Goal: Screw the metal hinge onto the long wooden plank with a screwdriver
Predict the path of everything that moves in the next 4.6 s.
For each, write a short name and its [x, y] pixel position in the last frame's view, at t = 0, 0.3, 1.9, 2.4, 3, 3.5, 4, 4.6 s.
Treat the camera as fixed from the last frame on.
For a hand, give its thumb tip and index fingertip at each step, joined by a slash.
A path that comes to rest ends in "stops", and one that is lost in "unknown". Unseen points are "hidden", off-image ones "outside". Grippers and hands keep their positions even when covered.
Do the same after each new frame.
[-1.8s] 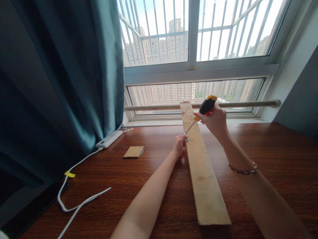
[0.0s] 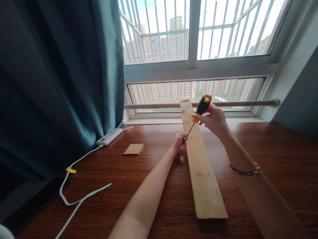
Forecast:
yellow and black screwdriver: [198, 115] [200, 116] [215, 109] [221, 139] stops
right hand: [193, 116]/[201, 111] [196, 118]/[200, 112] [215, 100]/[220, 105] [214, 134]/[219, 136] [213, 138]/[219, 139] [187, 136]/[189, 135] [186, 138]/[187, 138] [186, 138]/[187, 138]

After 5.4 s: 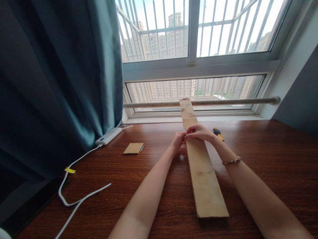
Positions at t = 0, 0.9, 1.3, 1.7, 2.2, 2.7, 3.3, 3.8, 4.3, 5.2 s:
small metal hinge: [186, 135] [186, 136] [187, 136] [187, 136] [187, 136] [187, 136] [186, 135] [180, 130] [162, 136] [132, 147]
small metal screw: [186, 135] [187, 131] [187, 131] [187, 131] [187, 132] [187, 132] [188, 126] [190, 124] [189, 126] [189, 128]
left hand: [187, 134]/[187, 137] [187, 132]/[188, 136] [188, 133]/[188, 136] [188, 133]/[188, 135] [187, 133]/[189, 135] [188, 134]/[188, 136] [188, 133]/[187, 136] [183, 130]/[182, 131] unknown
right hand: [187, 135]/[187, 136] [187, 130]/[186, 129] [188, 130]/[186, 131] [188, 130]/[186, 130] [187, 131]/[186, 130] [186, 131]/[186, 130] [188, 124]/[188, 125] [190, 122]/[190, 124] [190, 123]/[189, 125] [189, 125]/[189, 127]

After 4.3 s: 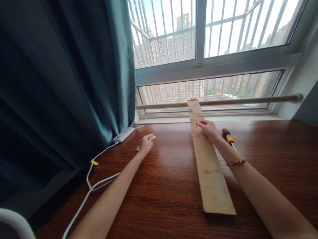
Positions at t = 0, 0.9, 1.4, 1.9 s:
small metal hinge: [170, 135] [144, 144] stops
small metal screw: [196, 125] [196, 128] [196, 127] [173, 146]

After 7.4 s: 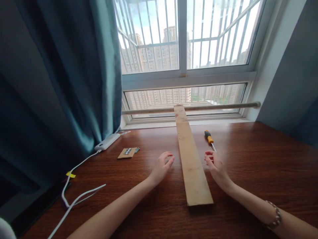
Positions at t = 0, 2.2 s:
long wooden plank: [189, 153] [117, 141]
left hand: [173, 158]/[174, 156] [112, 137]/[103, 136]

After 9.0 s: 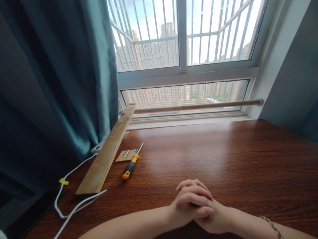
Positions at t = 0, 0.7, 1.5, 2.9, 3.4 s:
left hand: [204, 199]/[208, 197] [201, 202]/[204, 196] [197, 192]/[196, 185] [200, 192]/[196, 181] [195, 191]/[190, 181]

